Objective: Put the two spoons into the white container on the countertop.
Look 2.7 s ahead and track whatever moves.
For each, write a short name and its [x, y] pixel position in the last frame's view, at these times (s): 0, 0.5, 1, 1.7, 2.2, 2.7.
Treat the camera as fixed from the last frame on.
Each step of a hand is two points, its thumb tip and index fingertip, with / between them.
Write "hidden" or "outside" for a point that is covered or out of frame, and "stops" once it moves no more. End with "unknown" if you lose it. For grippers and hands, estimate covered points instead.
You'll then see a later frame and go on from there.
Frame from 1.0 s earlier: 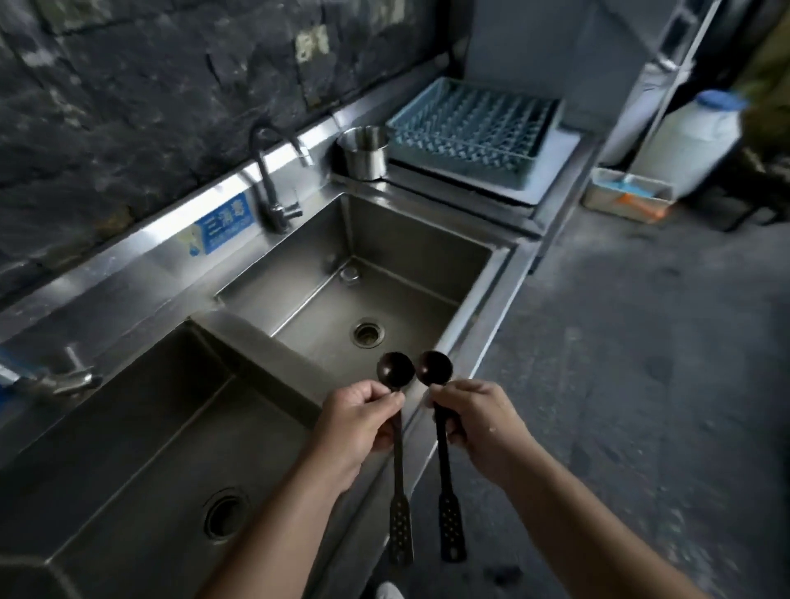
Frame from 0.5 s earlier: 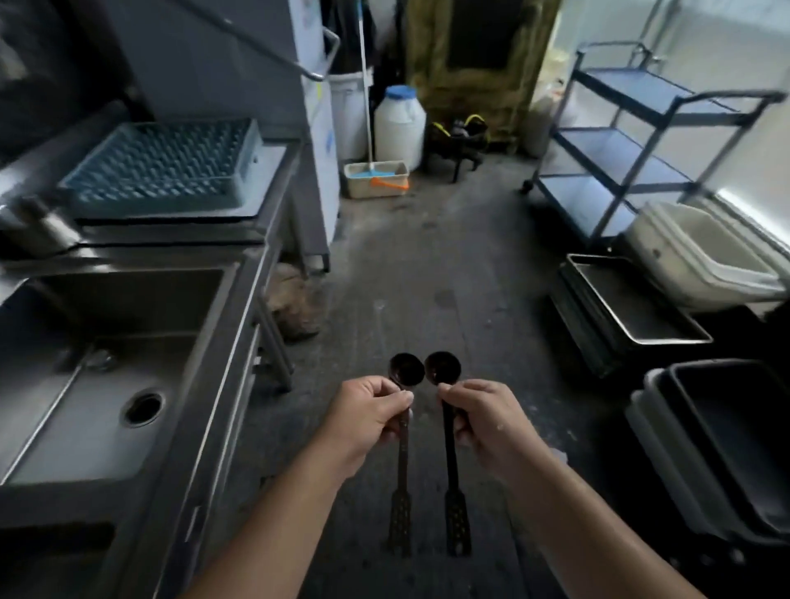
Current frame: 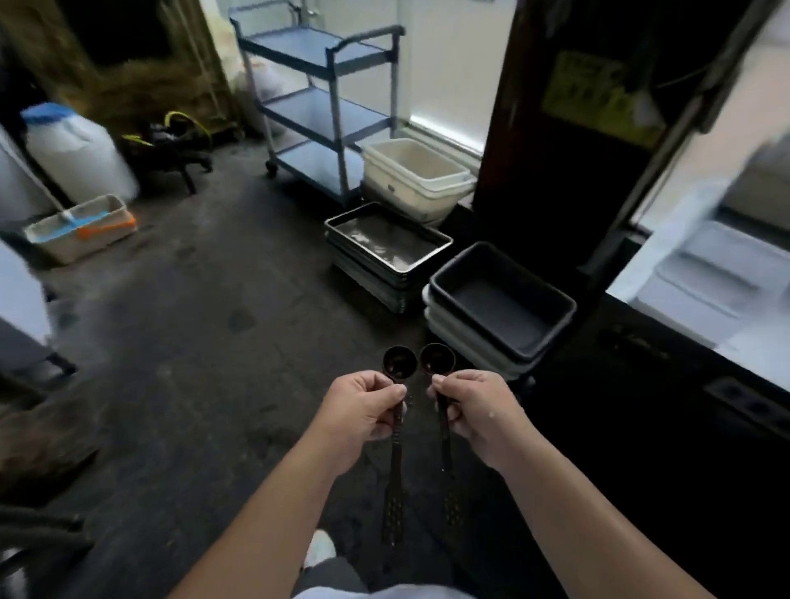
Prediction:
dark brown long-handled measuring spoon: [396, 445] [511, 335] [615, 306] [732, 255] [695, 287] [689, 290]
dark brown long-handled measuring spoon: [444, 438] [548, 356] [643, 333] [762, 275] [715, 295] [711, 296]
left hand: [405, 389]/[397, 394] [538, 305]/[531, 304] [649, 290]/[645, 286] [748, 241]/[752, 242] [698, 277]/[702, 276] [701, 282]/[697, 282]
right hand: [428, 379]/[426, 395] [560, 311]/[553, 317] [665, 301]/[656, 304] [779, 256]/[769, 257] [727, 288]/[729, 284] [725, 297]/[728, 291]

